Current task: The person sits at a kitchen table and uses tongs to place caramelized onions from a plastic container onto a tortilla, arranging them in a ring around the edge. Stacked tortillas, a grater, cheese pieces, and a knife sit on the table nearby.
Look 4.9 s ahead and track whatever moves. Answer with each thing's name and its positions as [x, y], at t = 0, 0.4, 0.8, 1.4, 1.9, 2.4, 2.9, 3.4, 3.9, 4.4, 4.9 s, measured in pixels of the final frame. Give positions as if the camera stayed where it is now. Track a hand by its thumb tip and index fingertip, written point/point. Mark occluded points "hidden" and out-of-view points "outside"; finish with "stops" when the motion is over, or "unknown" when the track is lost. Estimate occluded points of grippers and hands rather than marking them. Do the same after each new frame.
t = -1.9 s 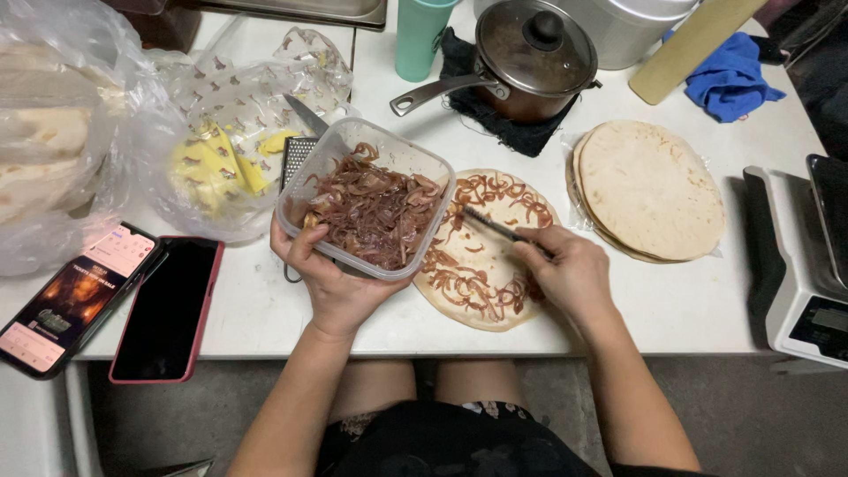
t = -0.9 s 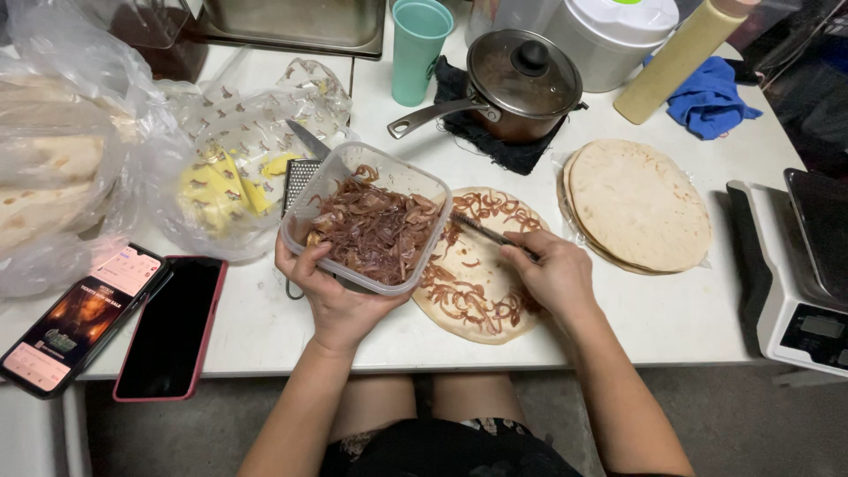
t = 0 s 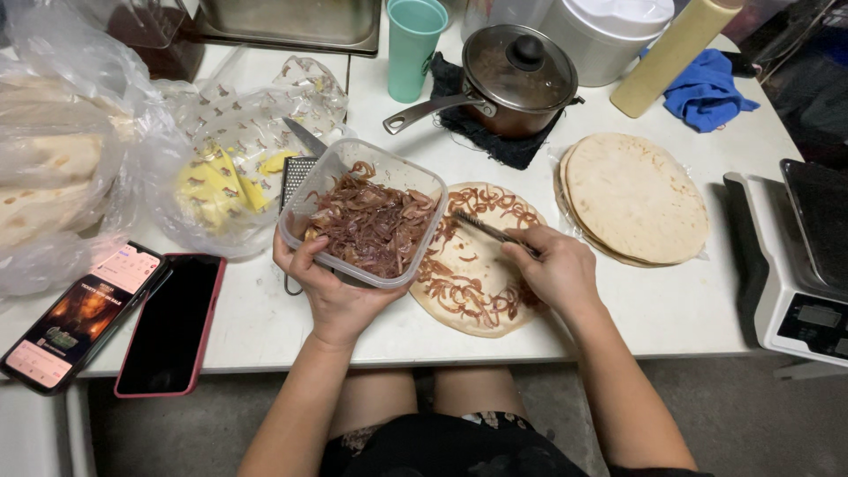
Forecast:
clear plastic container of caramelized onions: [363, 215] [363, 214] [364, 214] [364, 213] [393, 226] [407, 231] [346, 209] [353, 211] [360, 212] [386, 225] [404, 229]
small metal and black tongs: [494, 232] [492, 240] [495, 242] [498, 236] [513, 241] [467, 247] [484, 263] [487, 257] [484, 258] [481, 257] [488, 242]
left hand: [414, 267]/[318, 242] [415, 266]/[320, 242] [416, 266]/[321, 241] [414, 266]/[319, 240] [429, 284]/[357, 257] [439, 291]/[375, 260] [404, 259]/[302, 241] [408, 263]/[311, 244] [412, 268]/[316, 246] [425, 286]/[354, 257] [440, 295]/[374, 257]
right hand: [504, 250]/[509, 235] [505, 255]/[513, 243] [506, 259]/[514, 246] [509, 253]/[516, 240] [539, 268]/[541, 242] [491, 272]/[491, 246] [499, 281]/[505, 263] [501, 275]/[507, 255] [495, 274]/[502, 260] [503, 282]/[505, 254] [520, 266]/[520, 241]

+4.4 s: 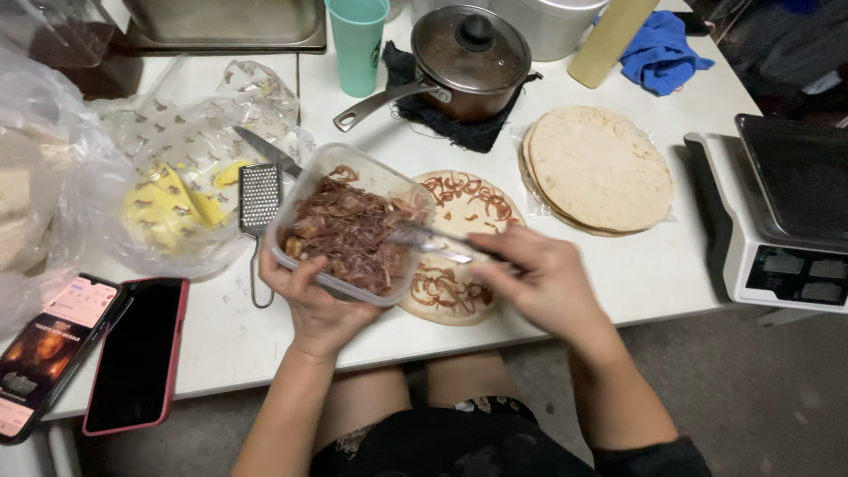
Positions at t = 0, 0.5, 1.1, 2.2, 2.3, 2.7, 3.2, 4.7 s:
clear plastic container of caramelized onions: [350, 224] [368, 226] [318, 216] stops
small metal and black tongs: [449, 245] [453, 229] [472, 240] [472, 260] [474, 259] [470, 244] [481, 265] [475, 267]
left hand: [399, 281]/[318, 260] [415, 288]/[339, 258] [383, 265]/[275, 251] [383, 265]/[277, 252] stops
right hand: [473, 268]/[473, 240] [488, 250]/[485, 224] [487, 257]/[491, 240] [486, 275]/[490, 258] [490, 272]/[494, 257] [484, 256]/[489, 241] [497, 279]/[501, 263] [489, 283]/[492, 267]

